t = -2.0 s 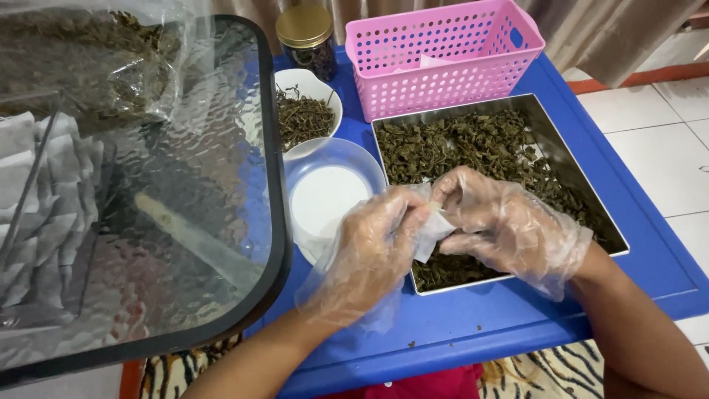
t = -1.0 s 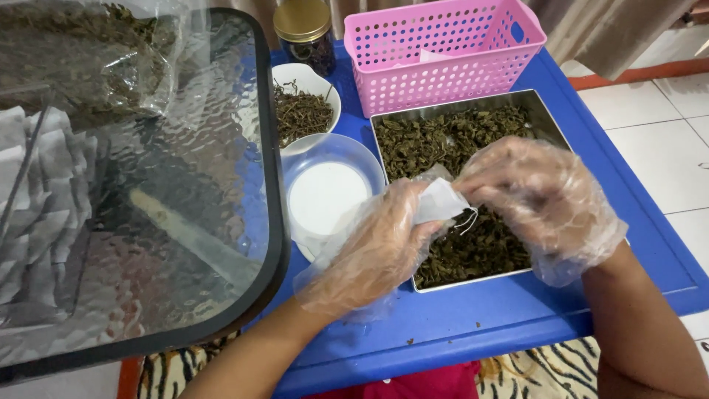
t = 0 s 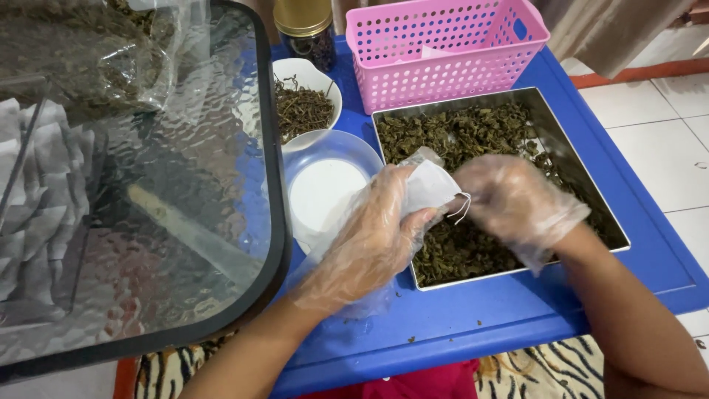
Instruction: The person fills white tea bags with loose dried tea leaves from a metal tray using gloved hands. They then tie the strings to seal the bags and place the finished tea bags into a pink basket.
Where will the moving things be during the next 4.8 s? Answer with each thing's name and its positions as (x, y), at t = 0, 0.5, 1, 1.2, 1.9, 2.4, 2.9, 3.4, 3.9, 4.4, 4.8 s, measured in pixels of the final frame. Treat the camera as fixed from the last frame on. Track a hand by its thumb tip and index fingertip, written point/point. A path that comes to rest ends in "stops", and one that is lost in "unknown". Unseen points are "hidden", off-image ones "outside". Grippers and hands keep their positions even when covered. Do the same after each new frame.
white drawstring tea bag: (429, 187) (431, 191) (433, 193) (439, 200) (426, 184) (426, 187) (448, 212) (434, 201) (442, 198) (442, 219) (442, 196)
left hand: (431, 211)/(423, 171) (435, 213)/(431, 161) (434, 214)/(431, 168) (438, 221)/(436, 189) (429, 206)/(422, 170) (430, 210)/(424, 165) (439, 227)/(443, 193) (439, 216)/(441, 188) (448, 210)/(442, 193) (434, 205)/(434, 204) (443, 211)/(449, 184)
right hand: (466, 197)/(445, 199) (492, 160)/(490, 165) (470, 181)/(472, 179) (458, 188)/(459, 184) (458, 215)/(462, 208) (468, 187)/(464, 182) (463, 210)/(465, 197) (456, 200)/(454, 188) (460, 207)/(474, 178) (456, 227)/(442, 221) (463, 214)/(453, 201)

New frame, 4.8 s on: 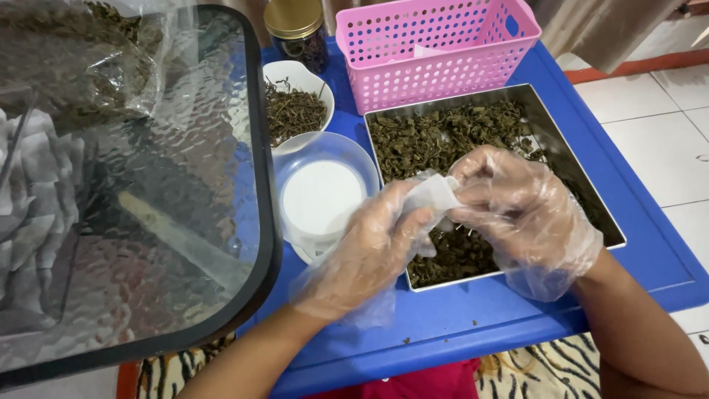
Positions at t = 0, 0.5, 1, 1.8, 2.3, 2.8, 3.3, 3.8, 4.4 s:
white drawstring tea bag: (430, 197) (400, 168) (407, 174) (407, 174) (409, 175) (430, 193) (425, 197) (426, 216) (424, 208)
left hand: (429, 212)/(438, 185) (386, 180)/(399, 160) (396, 187)/(407, 170) (393, 188)/(404, 167) (397, 188)/(410, 170) (425, 209)/(426, 184) (423, 205)/(427, 191) (417, 207)/(418, 211) (415, 203)/(418, 193)
right hand: (452, 214)/(441, 202) (438, 197)/(432, 195) (437, 213)/(437, 205) (439, 190)/(439, 190) (460, 169)/(456, 166) (450, 190)/(459, 184) (446, 203)/(445, 188) (448, 226)/(427, 224) (441, 219)/(429, 206)

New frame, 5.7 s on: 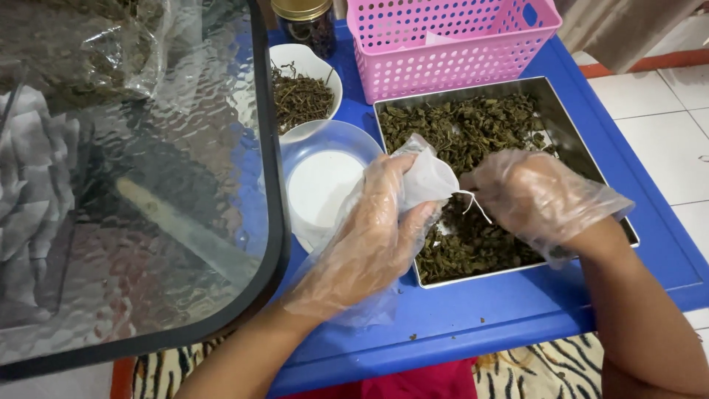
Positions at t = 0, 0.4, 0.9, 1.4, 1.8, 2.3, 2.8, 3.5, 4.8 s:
white drawstring tea bag: (428, 181) (427, 178) (418, 172) (421, 175) (423, 176) (426, 180) (452, 203) (453, 203) (446, 193)
left hand: (432, 205)/(420, 157) (431, 203)/(419, 156) (422, 195)/(411, 152) (423, 198)/(412, 155) (424, 199)/(414, 154) (427, 202)/(419, 158) (443, 222)/(445, 181) (444, 224)/(452, 188) (449, 206)/(443, 194)
right hand: (492, 183)/(477, 189) (485, 183)/(478, 179) (490, 176)/(484, 172) (484, 196)/(464, 181) (478, 197)/(467, 189) (481, 183)/(479, 190) (485, 203)/(480, 199) (482, 201)/(503, 162) (470, 197)/(469, 184)

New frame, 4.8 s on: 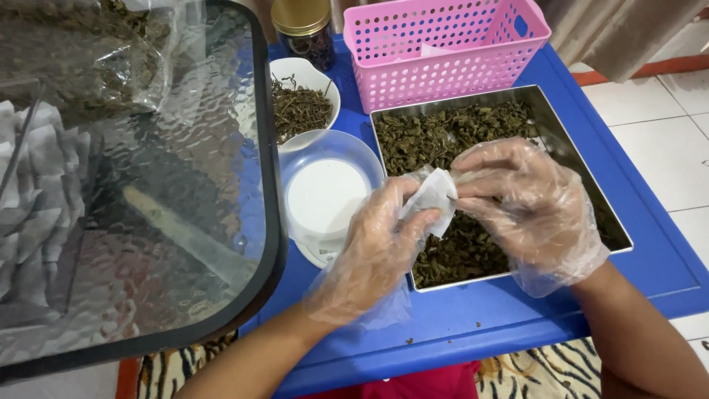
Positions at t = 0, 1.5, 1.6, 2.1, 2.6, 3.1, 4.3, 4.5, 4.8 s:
white drawstring tea bag: (433, 198) (428, 228) (432, 223) (430, 226) (440, 197) (436, 198) (443, 215) stops
left hand: (435, 211)/(431, 199) (420, 202)/(416, 207) (420, 200)/(417, 203) (424, 206)/(419, 215) (440, 220)/(440, 190) (436, 215)/(441, 183) (433, 216)/(453, 200) (424, 217)/(450, 199) (422, 215)/(448, 194)
right hand: (456, 202)/(454, 189) (438, 223)/(440, 202) (444, 221)/(451, 200) (450, 222)/(441, 204) (455, 203)/(469, 191) (456, 209)/(464, 190) (533, 210)/(545, 192) (481, 227)/(490, 223) (468, 217)/(464, 218)

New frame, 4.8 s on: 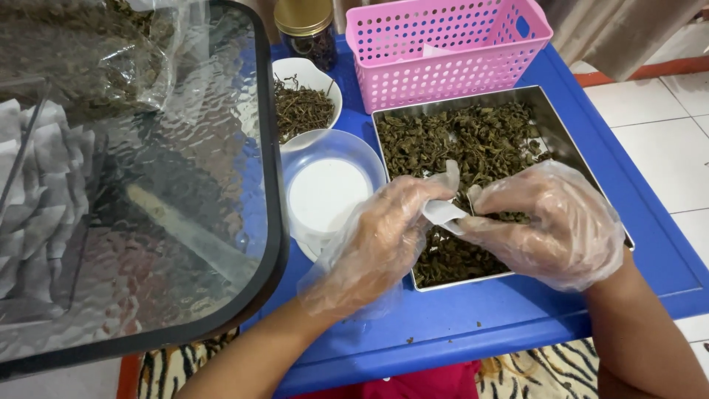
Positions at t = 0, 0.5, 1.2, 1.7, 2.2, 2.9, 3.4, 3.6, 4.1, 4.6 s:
white drawstring tea bag: (443, 215) (439, 203) (433, 207) (438, 227) (440, 208) (409, 179) (416, 185) (418, 189) (445, 210) (444, 208)
left hand: (424, 214)/(450, 193) (439, 215)/(446, 195) (445, 218)/(448, 197) (433, 218)/(438, 195) (451, 229)/(451, 204) (418, 200)/(409, 158) (426, 211)/(410, 167) (419, 215)/(412, 172) (441, 228)/(446, 191) (431, 223)/(441, 190)
right hand: (470, 216)/(466, 217) (475, 202)/(484, 175) (458, 204)/(457, 197) (438, 243)/(442, 223) (470, 199)/(460, 200) (441, 249)/(424, 232) (450, 228)/(448, 231) (477, 216)/(477, 216) (471, 204)/(474, 201) (467, 203)/(458, 199)

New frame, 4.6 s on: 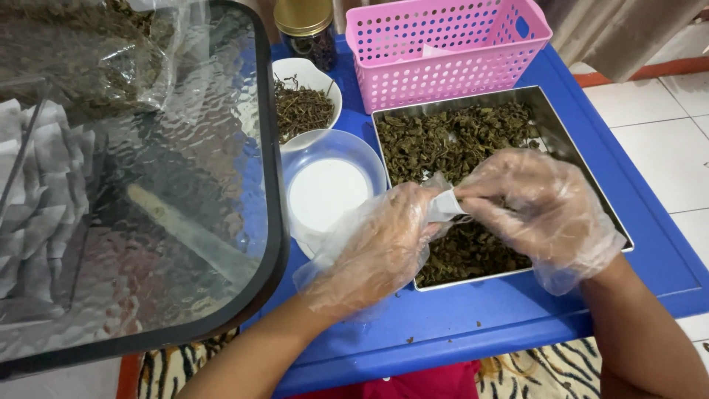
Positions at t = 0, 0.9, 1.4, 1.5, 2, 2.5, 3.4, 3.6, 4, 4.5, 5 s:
white drawstring tea bag: (443, 207) (445, 213) (423, 183) (426, 184) (435, 197) (444, 208) (443, 217) (436, 215) (439, 217) (436, 223) (436, 207)
left hand: (431, 222)/(440, 189) (441, 233)/(444, 210) (422, 207)/(424, 176) (423, 213)/(432, 180) (426, 215)/(429, 178) (428, 226)/(442, 191) (437, 208)/(438, 197) (430, 205)/(434, 208) (430, 205)/(437, 207) (427, 205)/(431, 208) (450, 221)/(448, 198)
right hand: (466, 202)/(458, 198) (475, 221)/(476, 210) (455, 228)/(440, 224) (450, 221)/(439, 221) (488, 183)/(494, 176) (472, 198)/(469, 184) (473, 190)/(458, 192) (456, 224)/(454, 195) (461, 218)/(461, 200) (462, 226)/(453, 212) (457, 212)/(463, 207)

